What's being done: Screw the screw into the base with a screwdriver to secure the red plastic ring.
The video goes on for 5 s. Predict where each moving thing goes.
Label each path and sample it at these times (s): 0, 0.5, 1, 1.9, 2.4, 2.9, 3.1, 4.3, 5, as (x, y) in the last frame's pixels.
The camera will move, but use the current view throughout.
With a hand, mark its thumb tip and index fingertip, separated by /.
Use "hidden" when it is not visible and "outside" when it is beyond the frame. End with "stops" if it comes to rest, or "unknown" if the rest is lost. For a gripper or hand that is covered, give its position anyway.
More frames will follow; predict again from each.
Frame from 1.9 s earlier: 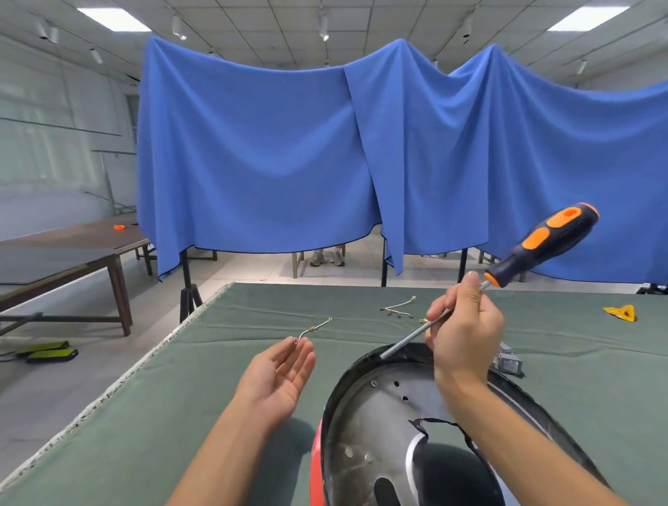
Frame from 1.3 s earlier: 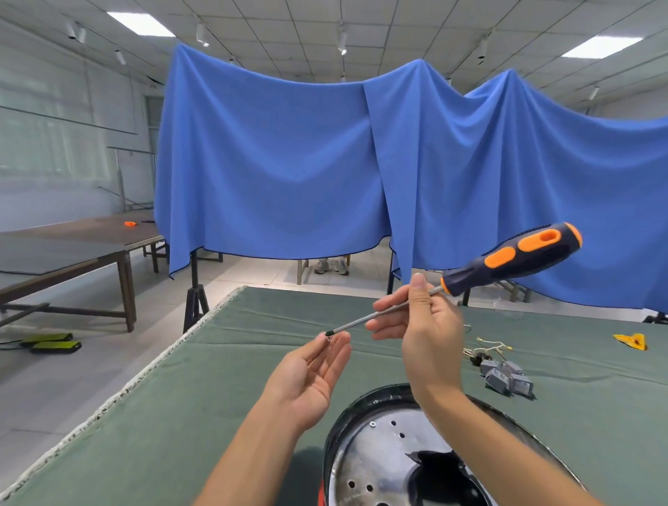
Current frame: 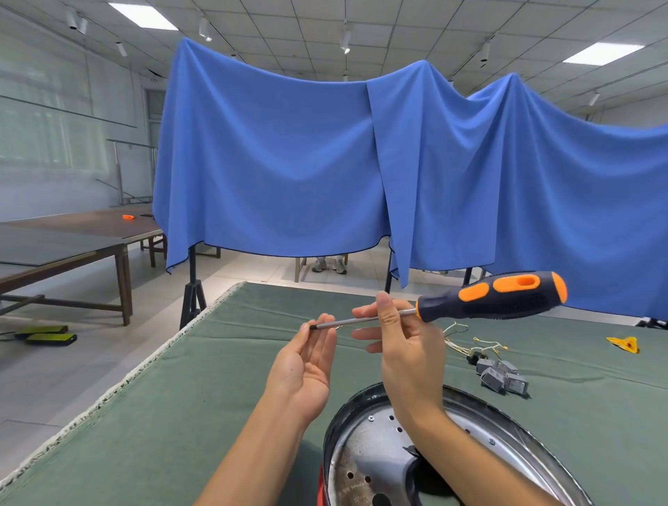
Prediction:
black and orange screwdriver: (444, 307) (454, 327) (488, 342) (520, 317) (461, 320) (446, 315) (448, 317) (400, 301) (371, 294)
small black screw: (313, 327) (310, 335) (342, 357) (402, 412) (368, 440) (363, 438) (363, 441) (361, 445) hidden
round base with red plastic ring: (444, 467) (444, 467) (444, 467) (449, 471) (450, 472) (451, 472) (453, 475) stops
left hand: (313, 321)/(324, 321) (313, 320)/(327, 323) (335, 413)/(321, 404) (352, 383)/(370, 398) (350, 393)/(363, 399) (351, 393)/(362, 399) (351, 393)/(362, 400) (340, 384)/(353, 381) (373, 388)/(374, 385)
right hand: (383, 293)/(358, 312) (420, 300)/(397, 331) (466, 328)/(475, 348) (509, 288)/(511, 312) (450, 297)/(451, 319) (435, 294)/(439, 315) (436, 295)/(444, 316) (364, 287)/(400, 297) (351, 295)/(380, 286)

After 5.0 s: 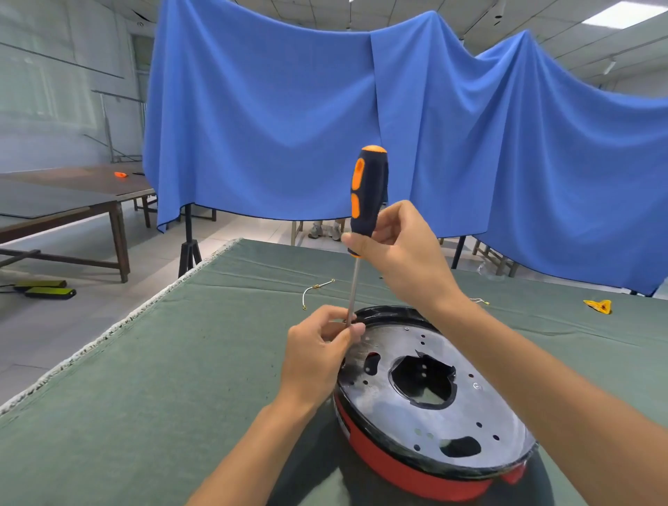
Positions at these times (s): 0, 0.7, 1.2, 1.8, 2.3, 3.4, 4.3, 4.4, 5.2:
black and orange screwdriver: (361, 234) (365, 238) (377, 241) (386, 244) (377, 248) (366, 243) (372, 244) (371, 236) (340, 304)
left hand: (360, 324)/(361, 319) (359, 320)/(372, 321) (361, 324)/(371, 332) (363, 326)/(369, 339) (362, 325)/(366, 343) (356, 327)/(364, 346) (360, 319)/(360, 342) (358, 314)/(356, 337) (336, 311)/(331, 317)
right hand: (342, 234)/(370, 227) (344, 232)/(353, 229) (355, 235)/(357, 235) (343, 232)/(385, 252) (348, 235)/(365, 237) (341, 234)/(372, 239) (361, 242)/(366, 247) (361, 233)/(366, 241) (357, 306)/(339, 287)

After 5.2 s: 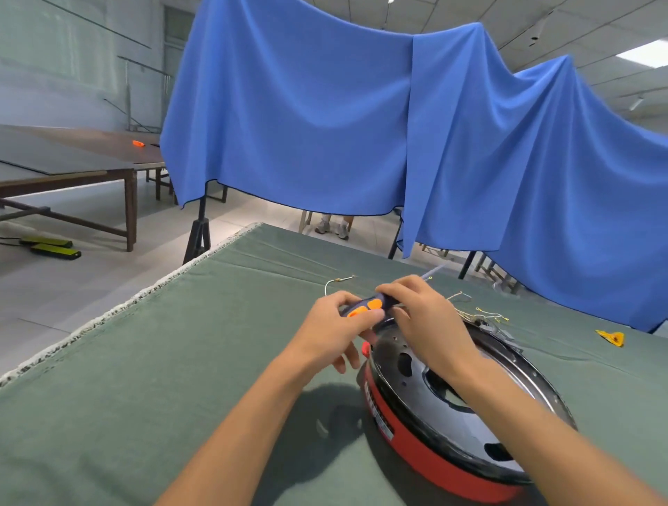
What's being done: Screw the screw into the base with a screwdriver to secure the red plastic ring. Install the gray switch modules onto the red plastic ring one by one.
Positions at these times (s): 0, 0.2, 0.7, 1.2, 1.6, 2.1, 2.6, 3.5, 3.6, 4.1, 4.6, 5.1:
black and orange screwdriver: (384, 300) (364, 289) (331, 334) hidden hidden hidden (258, 315) stops
round base with red plastic ring: (459, 405) (459, 405) (470, 394) (410, 287) (431, 332) (436, 350) (423, 331) (417, 333) (415, 332) (410, 330) stops
gray switch module: hidden hidden hidden hidden hidden hidden (510, 349) (492, 340) (491, 342) (500, 364) (488, 360) (490, 359)
left hand: (376, 307)/(369, 312) (357, 294)/(350, 310) (333, 332)/(310, 334) (328, 306)/(327, 308) (338, 295)/(341, 323) (366, 311)/(361, 306) (446, 332)/(437, 314) (407, 318)/(387, 341) (403, 316)/(386, 339) (426, 332)/(416, 342) (429, 334)/(415, 352) (426, 331)/(420, 347)
right hand: (393, 304)/(376, 283) (387, 303)/(390, 287) (380, 335)/(399, 348) (501, 261)/(501, 285) (485, 357)/(497, 355) (493, 356)/(482, 345) (474, 358)/(452, 379) (480, 346)/(493, 326) (478, 345)/(488, 332) (494, 359)/(480, 352) (477, 367)/(462, 348) (481, 362)/(468, 351)

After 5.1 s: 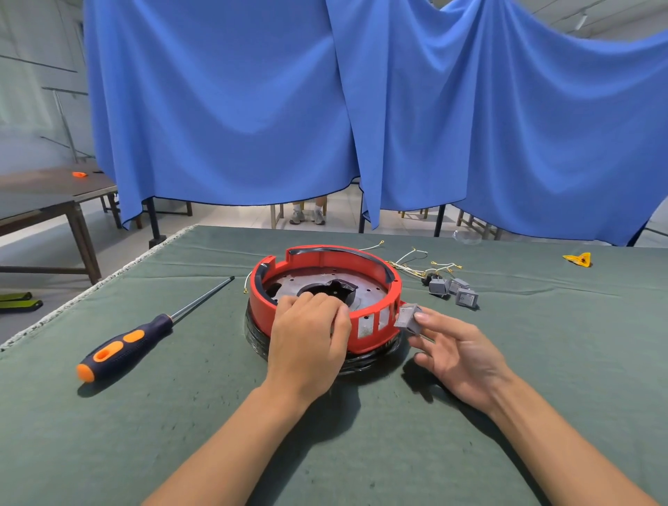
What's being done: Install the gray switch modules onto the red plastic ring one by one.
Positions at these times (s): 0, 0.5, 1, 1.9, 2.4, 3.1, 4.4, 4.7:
gray switch module: (408, 317) (390, 325) (382, 320) (369, 335) (371, 329) (367, 326) stops
left hand: (339, 302)/(342, 321) (380, 324)/(372, 310) (379, 329)/(367, 313) (348, 325)/(346, 317) (350, 327)/(346, 319) (347, 328)/(343, 317) (368, 321)/(342, 312) (360, 316)/(342, 311)
right hand: (411, 321)/(399, 311) (395, 327)/(387, 313) (371, 333)/(363, 312) (372, 324)/(375, 327) (366, 324)/(373, 326) (367, 319)/(373, 330) (363, 315)/(364, 292) (372, 311)/(365, 292)

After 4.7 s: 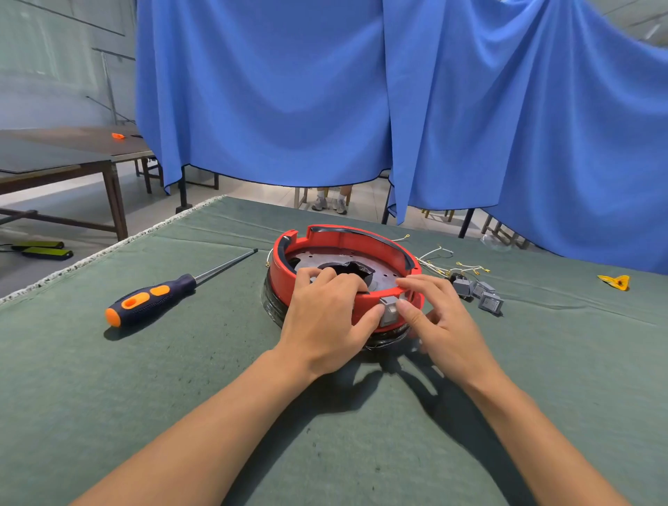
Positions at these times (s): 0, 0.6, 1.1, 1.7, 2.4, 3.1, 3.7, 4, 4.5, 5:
round base with red plastic ring: (343, 285) (343, 285) (351, 289) (356, 290) (364, 292) (362, 292) (360, 281) (360, 276) (357, 284) (357, 284)
gray switch module: (461, 288) (461, 288) (461, 288) (461, 288) (461, 288) (461, 288) (461, 288) (462, 284) (460, 294) (448, 317)
left hand: (384, 303)/(365, 296) (385, 303)/(366, 295) (383, 301)/(368, 293) (383, 298)/(372, 299) (389, 308)/(368, 305) (388, 321)/(364, 304) (389, 297)/(377, 295) (385, 290)/(374, 290) (369, 286)/(360, 292) (359, 300)/(367, 291)
right hand: (396, 300)/(391, 280) (392, 317)/(391, 283) (391, 316)/(396, 291) (385, 303)/(397, 296) (388, 312)/(390, 298) (392, 323)/(387, 299) (452, 302)/(457, 276) (456, 290)/(471, 282) (467, 289)/(469, 294) (454, 294)/(442, 315)

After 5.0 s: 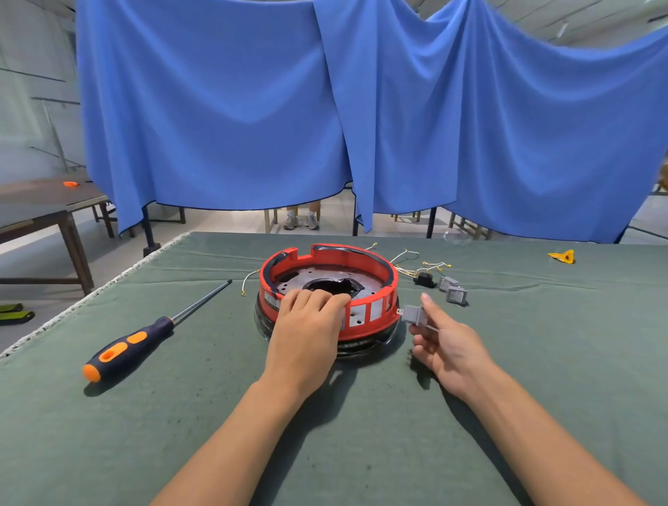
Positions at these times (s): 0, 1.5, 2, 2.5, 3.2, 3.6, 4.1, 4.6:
gray switch module: (413, 315) (382, 313) (368, 318) (372, 321) (362, 328) (353, 328) stops
left hand: (332, 314)/(339, 303) (348, 325)/(351, 299) (344, 317)/(339, 311) (348, 311)/(350, 309) (362, 316)/(345, 313) (351, 310)/(344, 310) (345, 337)/(343, 307) (345, 333)/(346, 303)
right hand: (418, 293)/(410, 314) (371, 302)/(381, 318) (355, 322)/(372, 325) (354, 319)/(376, 328) (371, 315)/(364, 293) (354, 310)/(360, 305) (364, 335)/(360, 310) (358, 332)/(362, 308)

